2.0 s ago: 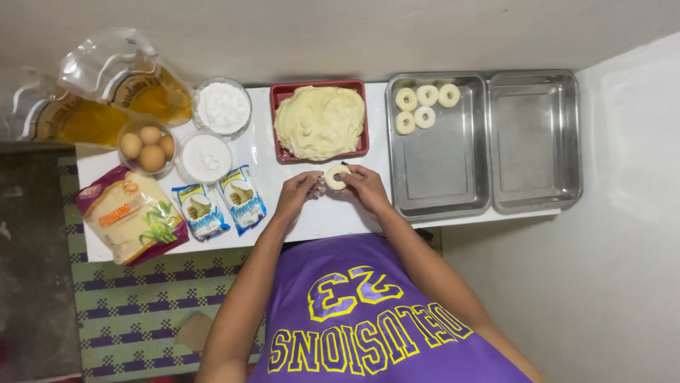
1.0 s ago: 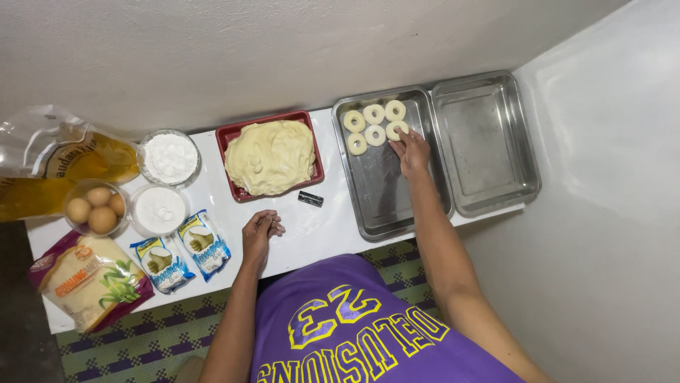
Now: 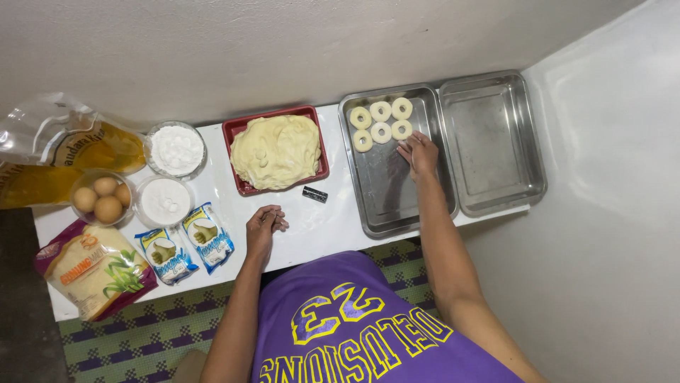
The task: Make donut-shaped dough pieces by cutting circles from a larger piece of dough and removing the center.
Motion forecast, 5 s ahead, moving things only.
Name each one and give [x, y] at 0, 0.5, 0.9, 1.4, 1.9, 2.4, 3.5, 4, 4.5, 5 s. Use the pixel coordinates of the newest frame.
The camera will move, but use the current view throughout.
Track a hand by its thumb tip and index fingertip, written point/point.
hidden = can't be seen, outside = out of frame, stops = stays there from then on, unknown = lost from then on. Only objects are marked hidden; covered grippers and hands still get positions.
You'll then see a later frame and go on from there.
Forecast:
left hand: [273, 211]/[280, 208] [280, 212]/[283, 211] [277, 214]/[278, 214] [274, 215]/[275, 216] [271, 216]/[274, 215] [271, 216]/[274, 216] [270, 216]/[273, 216] [270, 216]/[273, 216] [278, 214]/[276, 216] [263, 205]/[264, 203]
right hand: [410, 138]/[412, 130] [367, 163]/[364, 172] [360, 163]/[360, 162] [355, 158]/[361, 143] [353, 155]/[360, 144] [364, 144]/[365, 140] [361, 161]/[363, 145] [358, 163]/[360, 146] [321, 186]/[327, 187] [251, 175]/[242, 156]

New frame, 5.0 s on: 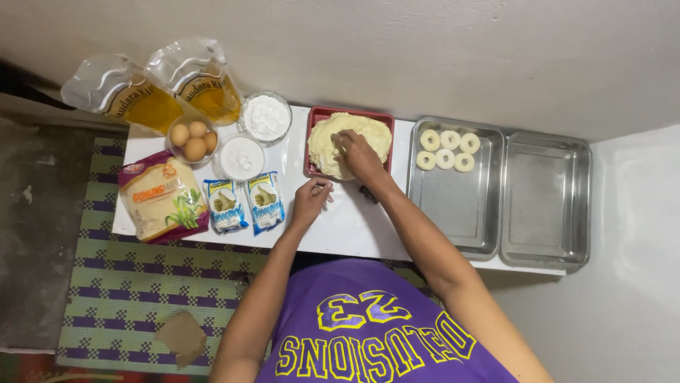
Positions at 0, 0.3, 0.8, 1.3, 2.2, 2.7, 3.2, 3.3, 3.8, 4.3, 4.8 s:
left hand: [331, 187]/[331, 186] [322, 190]/[323, 189] [339, 190]/[342, 188] [315, 182]/[315, 173] [331, 169]/[329, 152] [326, 169]/[328, 158] [331, 173]/[330, 157] [334, 176]/[331, 154] [338, 180]/[340, 155] [337, 175]/[341, 155] [333, 171]/[339, 153]
right hand: [335, 155]/[334, 136] [337, 146]/[335, 134] [338, 198]/[339, 187] [325, 176]/[325, 158] [334, 161]/[334, 155] [345, 172]/[344, 164] [356, 173]/[351, 164] [346, 177]/[345, 162] [339, 168]/[340, 163] [342, 175]/[346, 167] [350, 194]/[353, 191]

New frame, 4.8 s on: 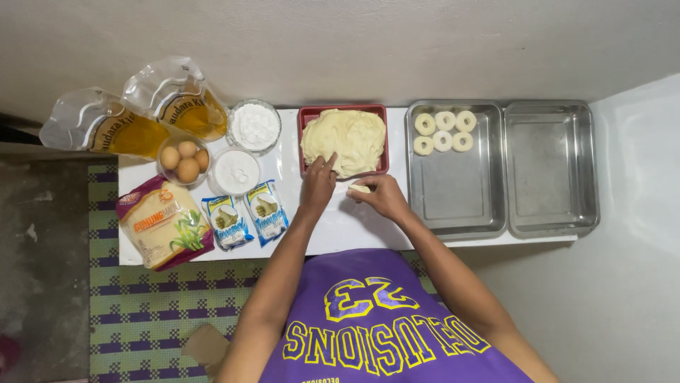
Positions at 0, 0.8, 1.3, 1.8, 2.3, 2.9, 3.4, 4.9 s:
small lump of dough: [359, 188] [335, 188] [317, 203] [321, 184] hidden hidden [325, 189] hidden
left hand: [330, 172]/[334, 153] [324, 176]/[340, 176] [317, 168]/[319, 194] [328, 176]/[326, 157] [334, 170]/[333, 164] [331, 169]/[329, 163] [316, 163]/[338, 174] [348, 194]/[343, 171]
right hand: [349, 194]/[352, 190] [340, 194]/[337, 181] [346, 183]/[346, 175] [332, 172]/[333, 163] [339, 168]/[340, 163] [364, 176]/[363, 170] [338, 193]/[339, 184] [344, 181]/[319, 191]

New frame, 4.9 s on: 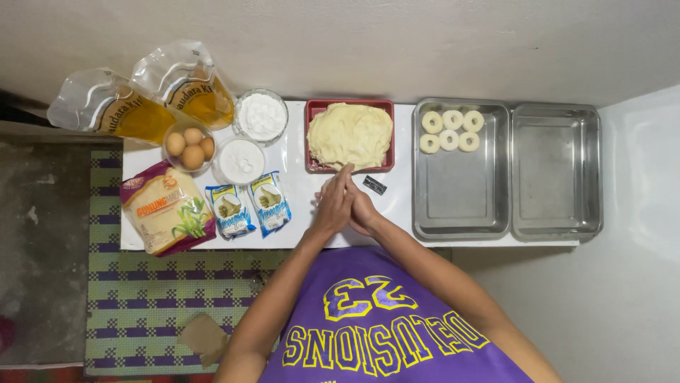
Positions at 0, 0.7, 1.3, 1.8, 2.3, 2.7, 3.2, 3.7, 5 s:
left hand: [353, 186]/[349, 163] [320, 192]/[325, 186] [317, 201]/[322, 194] [320, 200]/[324, 193] [325, 200]/[330, 193] [324, 201]/[328, 193] stops
right hand: [349, 173]/[324, 182] [369, 172]/[364, 182] [362, 179]/[353, 168] [377, 161]/[377, 191] [362, 170]/[346, 173] [369, 159]/[368, 185] [359, 165]/[349, 175] [370, 156]/[374, 184] [364, 164]/[351, 168]

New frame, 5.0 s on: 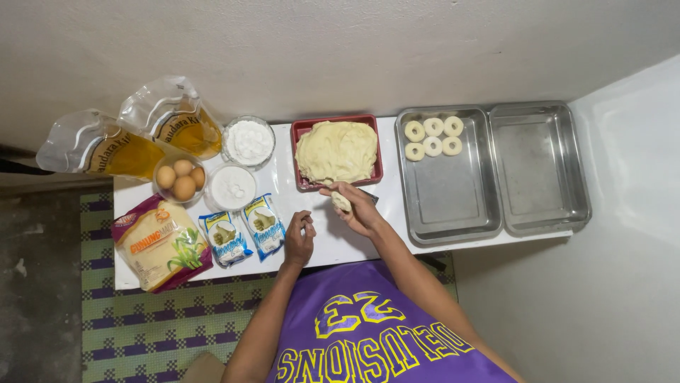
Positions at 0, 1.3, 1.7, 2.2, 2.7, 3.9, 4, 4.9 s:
small lump of dough: [341, 201] [352, 201] [356, 201] [332, 207] [306, 198] hidden hidden hidden
left hand: [309, 223]/[309, 213] [309, 224]/[307, 214] [309, 223]/[307, 214] [325, 212]/[322, 193] [315, 187]/[315, 183] [326, 182]/[325, 174] [325, 185]/[322, 169] [317, 201]/[322, 217]
right hand: [343, 182]/[332, 188] [356, 175]/[346, 197] [363, 172]/[361, 195] [338, 183]/[321, 200] [340, 189]/[341, 177] [350, 206]/[352, 204] [353, 207]/[353, 204] [334, 208]/[334, 201]

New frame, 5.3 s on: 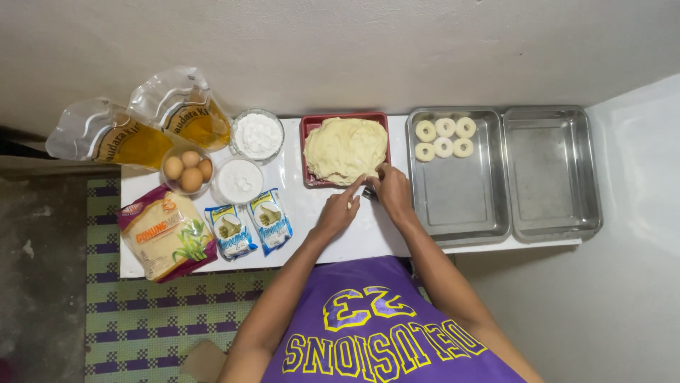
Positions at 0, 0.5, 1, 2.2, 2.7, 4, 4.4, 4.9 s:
small lump of dough: hidden hidden [355, 197] hidden [315, 206] hidden [354, 219] [365, 202]
left hand: [359, 199]/[363, 172] [362, 203]/[369, 173] [354, 172]/[365, 171] [312, 180]/[314, 204] [309, 184]/[324, 192] [333, 196]/[337, 178] [333, 195]/[343, 187] [311, 203]/[326, 203]
right hand: [369, 180]/[379, 172] [377, 184]/[381, 178] [376, 200]/[377, 192] [359, 221]/[348, 210] [363, 208]/[362, 201] [336, 200]/[333, 187] [347, 201]/[341, 214] [372, 186]/[365, 196]

